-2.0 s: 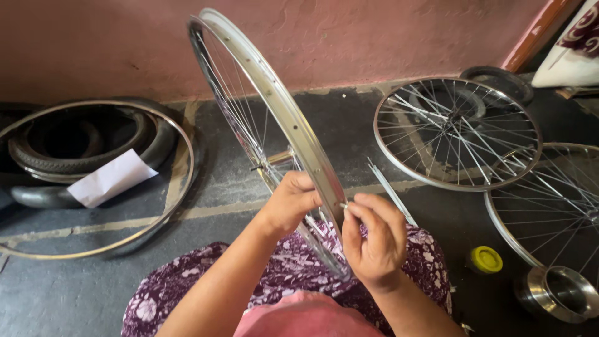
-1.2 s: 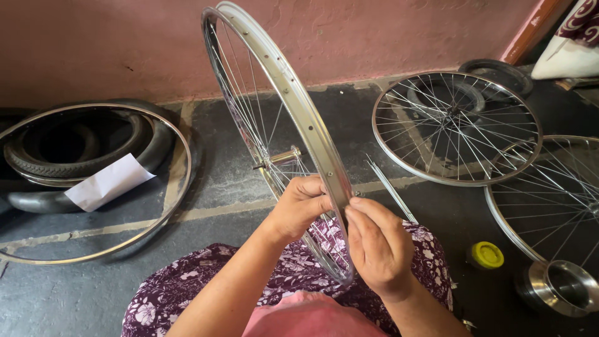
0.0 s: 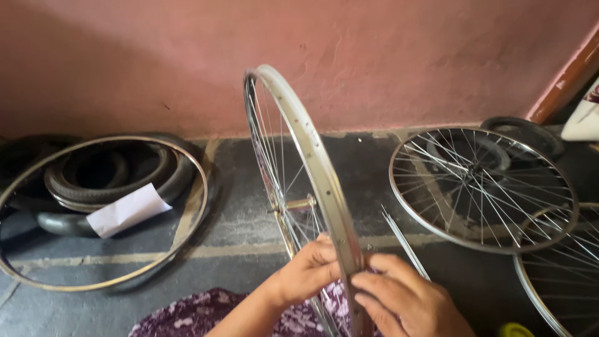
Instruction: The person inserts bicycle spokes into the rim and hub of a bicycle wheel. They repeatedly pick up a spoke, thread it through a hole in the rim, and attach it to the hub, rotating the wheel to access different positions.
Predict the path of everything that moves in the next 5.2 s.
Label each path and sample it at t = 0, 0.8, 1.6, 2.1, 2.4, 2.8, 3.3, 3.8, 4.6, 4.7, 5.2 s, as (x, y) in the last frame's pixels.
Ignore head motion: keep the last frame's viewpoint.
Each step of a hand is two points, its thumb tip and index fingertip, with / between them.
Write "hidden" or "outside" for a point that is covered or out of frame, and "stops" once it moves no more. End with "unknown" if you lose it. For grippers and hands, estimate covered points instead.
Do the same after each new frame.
partly laced silver bicycle wheel: (298, 204) (310, 198) (308, 200) (308, 199) (305, 197) (286, 196) (289, 189) (290, 204) (293, 192) (296, 193) (287, 190)
left hand: (350, 272)/(359, 270) (353, 265)/(362, 266) (350, 265)/(358, 267) (344, 269)/(355, 269) (342, 254)/(351, 264) (218, 240)/(241, 223) (259, 241)/(231, 205) (202, 256)/(183, 237) (199, 255)/(185, 230) (198, 250)/(186, 227) (179, 242)/(173, 219)
right hand: (362, 299)/(361, 281) (354, 284)/(368, 265) (350, 281)/(362, 270) (347, 294)/(351, 282) (344, 291)/(367, 270) (261, 313)/(263, 295) outside/(254, 323) (293, 266)/(294, 262) (421, 271)/(427, 274) (424, 265)/(430, 268) (442, 211)/(444, 211)

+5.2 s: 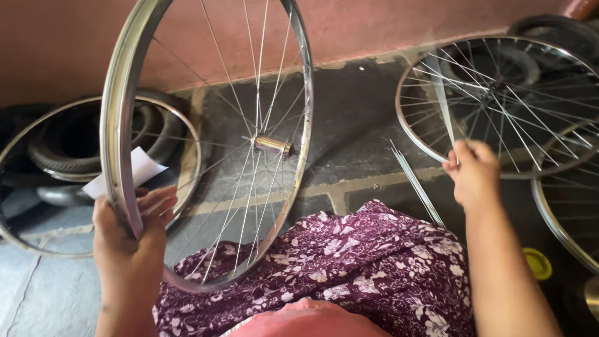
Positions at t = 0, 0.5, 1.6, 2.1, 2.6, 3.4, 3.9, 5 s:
partly laced silver bicycle wheel: (270, 143) (252, 139) (256, 138) (256, 138) (256, 138) (249, 152) (253, 150) (247, 147)
thin steel spoke: (446, 110) (363, 126) (334, 138) (335, 141) (328, 141) (255, 144) (252, 146) (149, 87)
left hand: (152, 217)/(138, 193) (138, 222)/(113, 190) (138, 220)/(113, 188) (139, 219)/(112, 191) (140, 218)/(112, 193) (153, 270)/(149, 227) (212, 136)/(213, 134) (189, 61)/(122, 50)
right hand: (455, 143)/(457, 143) (369, 146)/(366, 133) (403, 135)/(385, 140) (403, 137)/(385, 141) (391, 139)/(375, 142) (261, 149)/(277, 133) (258, 151)/(276, 133) (250, 153)/(261, 138)

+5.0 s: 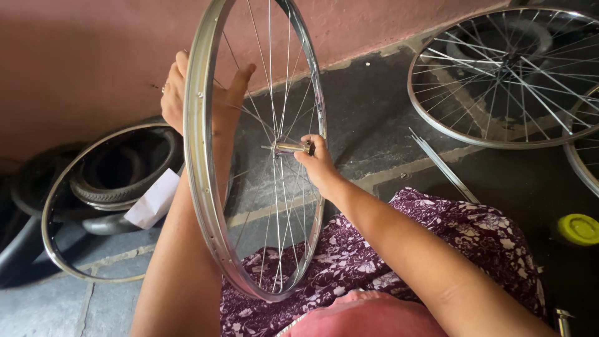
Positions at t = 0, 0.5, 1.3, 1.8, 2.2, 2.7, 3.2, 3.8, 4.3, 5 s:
partly laced silver bicycle wheel: (288, 147) (290, 148) (308, 151) (315, 145) (316, 131) (310, 132) (315, 138) (336, 158) (333, 158) (320, 169)
thin steel spoke: (213, 97) (248, 106) hidden hidden hidden hidden hidden hidden hidden hidden
small metal spoke nipple: (403, 175) (403, 175) (403, 175) (403, 175) hidden hidden hidden hidden (400, 318) hidden
left hand: (245, 69)/(190, 66) (216, 79)/(227, 66) (258, 237)/(256, 204) (243, 241)/(244, 207) (242, 234)/(241, 198) (242, 239)/(242, 203) (274, 230)/(284, 197) (439, 240)/(424, 222) (403, 229)/(409, 220) (387, 221)/(392, 217)
right hand: (293, 152)/(300, 136) (295, 150)/(299, 134) (318, 155)/(309, 146) (425, 171)/(418, 168) (409, 175)/(409, 170) (406, 165)/(404, 166) (358, 201)/(357, 206) (398, 306)/(393, 306) (407, 316)/(401, 312) (443, 269)/(439, 269)

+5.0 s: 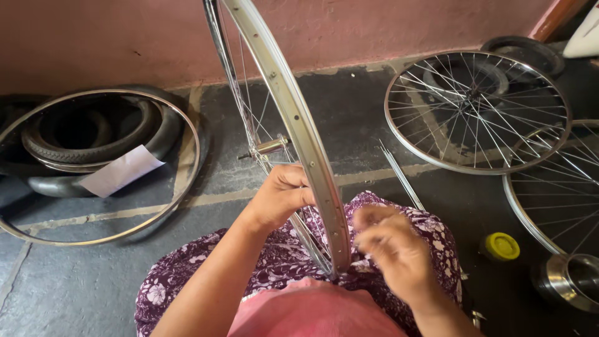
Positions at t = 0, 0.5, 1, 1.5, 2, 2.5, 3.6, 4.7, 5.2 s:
right hand: (359, 243)/(356, 243) (335, 210)/(337, 203) (329, 208)/(332, 200) (325, 215)/(326, 205) (330, 210)/(330, 198) (343, 206)/(346, 199) (329, 208)/(330, 201) (338, 226)/(327, 206) (339, 231)/(331, 208)

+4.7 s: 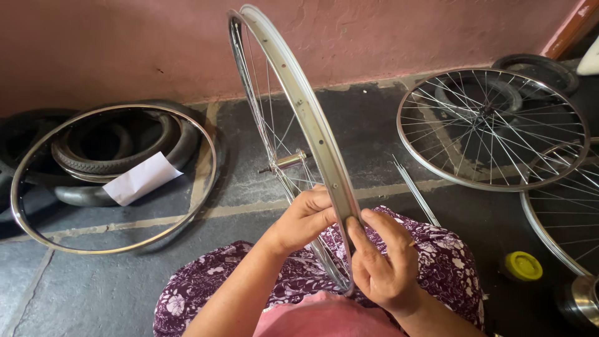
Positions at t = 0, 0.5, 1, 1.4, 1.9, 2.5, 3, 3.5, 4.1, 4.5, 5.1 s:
partly laced silver bicycle wheel: (289, 161) (292, 164) (291, 163) (293, 160) (292, 162) (283, 155) (280, 156) (285, 153) (298, 145) (299, 134) (296, 141)
left hand: (345, 216)/(355, 219) (338, 219)/(349, 214) (335, 223)/(347, 220) (338, 219)/(345, 209) (337, 218)/(346, 216) (274, 205)/(241, 170) (255, 231)/(231, 186) (257, 276)/(238, 253) (227, 210)/(204, 159) (210, 197)/(192, 154) (196, 205)/(179, 168)
right hand: (363, 241)/(353, 221) (364, 246)/(356, 223) (333, 290)/(364, 247) (337, 284)/(366, 244) (337, 283)/(348, 242) (270, 287)/(261, 265) (269, 298)/(263, 281) (280, 285)/(267, 270) (373, 182)/(369, 173) (425, 196)/(428, 197) (428, 187)/(428, 189)

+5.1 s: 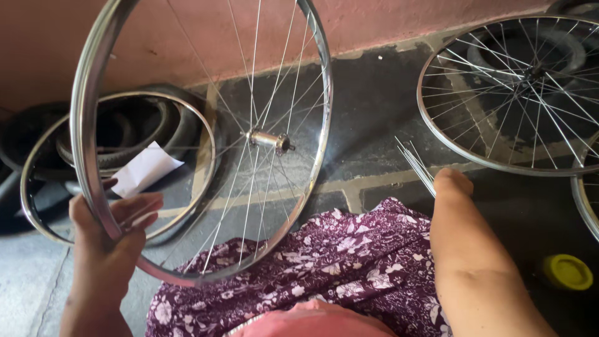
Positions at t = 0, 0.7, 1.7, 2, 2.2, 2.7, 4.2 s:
thin steel spoke: hidden (368, 116) (354, 141) (352, 143) (348, 144) (316, 144) (198, 144)
left hand: (139, 229)/(109, 188) (139, 224)/(108, 183) (142, 228)/(112, 187) (140, 231)/(110, 190) (141, 231)/(110, 196) (150, 243)/(117, 196) (161, 140)/(166, 134)
right hand: (448, 175)/(449, 177) (367, 132)/(371, 122) (368, 138)/(357, 138) (363, 140)/(353, 139) (359, 142)/(350, 140) (333, 145)/(332, 143) (279, 160)/(303, 134)

